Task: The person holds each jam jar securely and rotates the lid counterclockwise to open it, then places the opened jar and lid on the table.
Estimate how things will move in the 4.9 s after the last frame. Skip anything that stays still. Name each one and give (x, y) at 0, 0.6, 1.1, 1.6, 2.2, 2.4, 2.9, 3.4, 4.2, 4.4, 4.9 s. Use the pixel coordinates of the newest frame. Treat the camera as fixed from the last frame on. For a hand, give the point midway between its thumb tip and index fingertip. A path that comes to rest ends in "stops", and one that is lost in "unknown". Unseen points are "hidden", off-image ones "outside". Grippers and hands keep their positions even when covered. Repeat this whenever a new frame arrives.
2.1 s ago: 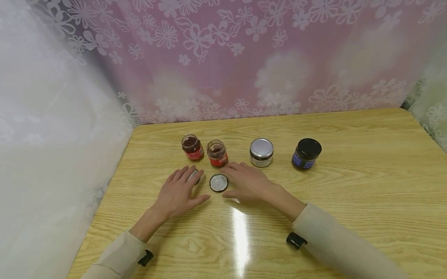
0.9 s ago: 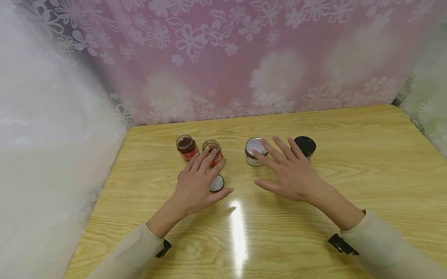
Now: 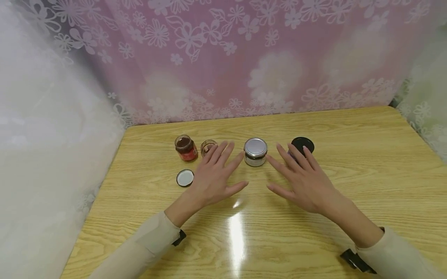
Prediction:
jam jar with white and blue label: (255, 155) (255, 155) (255, 155) (255, 155) (255, 155) (255, 154) (255, 154) (255, 155) (253, 158) (253, 159) (251, 166)
silver jar lid: (256, 147) (256, 147) (256, 147) (256, 147) (256, 147) (256, 147) (256, 147) (257, 147) (255, 152) (255, 154) (256, 162)
left hand: (249, 168) (258, 164) (264, 158) (262, 148) (259, 149) (262, 152) (262, 153) (263, 153) (261, 156) (260, 158) (257, 166)
right hand: (273, 171) (275, 181) (276, 186) (276, 187) unknown

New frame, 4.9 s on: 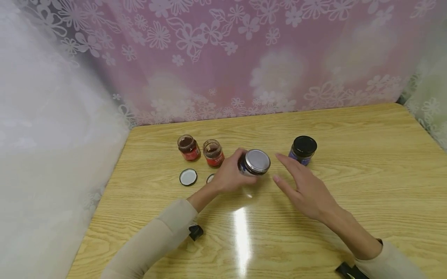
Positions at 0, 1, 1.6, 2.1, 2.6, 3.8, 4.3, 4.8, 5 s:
jam jar with white and blue label: (252, 165) (251, 183) (251, 188) (250, 190) (250, 192) (247, 194) stops
silver jar lid: (257, 161) (260, 179) (261, 184) (262, 185) (262, 187) (258, 190) stops
left hand: (259, 166) (258, 184) (257, 190) (259, 192) (259, 194) (255, 194) (255, 197) stops
right hand: (280, 166) (261, 176) (258, 182) (259, 184) (260, 185) (258, 183) (255, 190) (259, 187) (259, 191)

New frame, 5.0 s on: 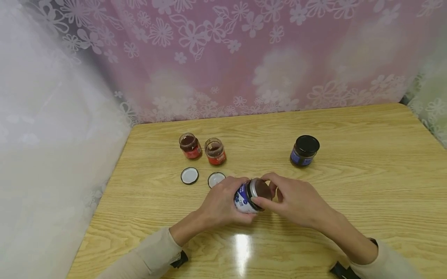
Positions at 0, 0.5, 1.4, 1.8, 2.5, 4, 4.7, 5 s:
jam jar with white and blue label: (250, 196) (249, 201) (248, 200) (249, 199) (247, 203) (248, 189) (255, 166) (256, 163)
silver jar lid: (261, 193) (262, 198) (261, 197) (260, 195) (260, 200) (277, 184) stops
left hand: (258, 198) (258, 204) (256, 202) (256, 201) (256, 204) (255, 188) (262, 166) (261, 163)
right hand: (262, 190) (261, 197) (261, 194) (261, 189) (259, 199) (277, 185) stops

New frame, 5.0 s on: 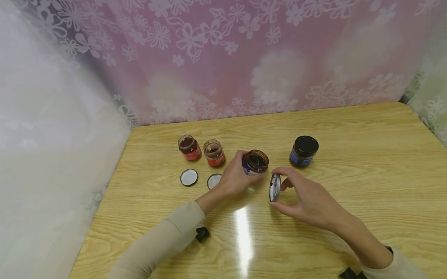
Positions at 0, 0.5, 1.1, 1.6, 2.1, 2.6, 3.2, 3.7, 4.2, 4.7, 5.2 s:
jam jar with white and blue label: (255, 164) (255, 161) (255, 159) (254, 157) stops
silver jar lid: (275, 188) (274, 187) (273, 186) (273, 184) (272, 181) (267, 176) (266, 172) (268, 174) (267, 175) (261, 182) (259, 184)
left hand: (260, 164) (261, 161) (260, 161) (261, 158) (261, 157) (260, 155) (256, 153) (247, 162) (249, 175) (252, 182) (251, 185)
right hand: (276, 189) (276, 189) (276, 188) (276, 185) (276, 182) (272, 177) (269, 172) (270, 174) (270, 176) (264, 181) (262, 184)

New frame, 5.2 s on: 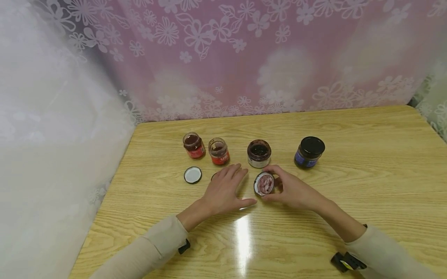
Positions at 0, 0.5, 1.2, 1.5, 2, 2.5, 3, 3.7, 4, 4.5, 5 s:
left hand: (256, 184) (254, 186) (254, 187) (254, 187) (253, 188) (253, 188) (257, 183) (267, 172) (275, 168) (281, 164) (287, 162)
right hand: (266, 184) (266, 184) (265, 184) (266, 185) (266, 185) (269, 183) (278, 180) (302, 161) (314, 154) (323, 155) (330, 157)

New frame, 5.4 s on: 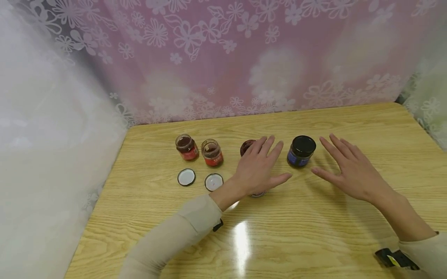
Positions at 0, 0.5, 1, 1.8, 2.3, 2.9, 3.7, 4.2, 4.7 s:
left hand: (290, 159) (301, 155) (301, 151) (305, 153) (305, 154) (304, 154) (307, 156) (306, 157) (306, 163)

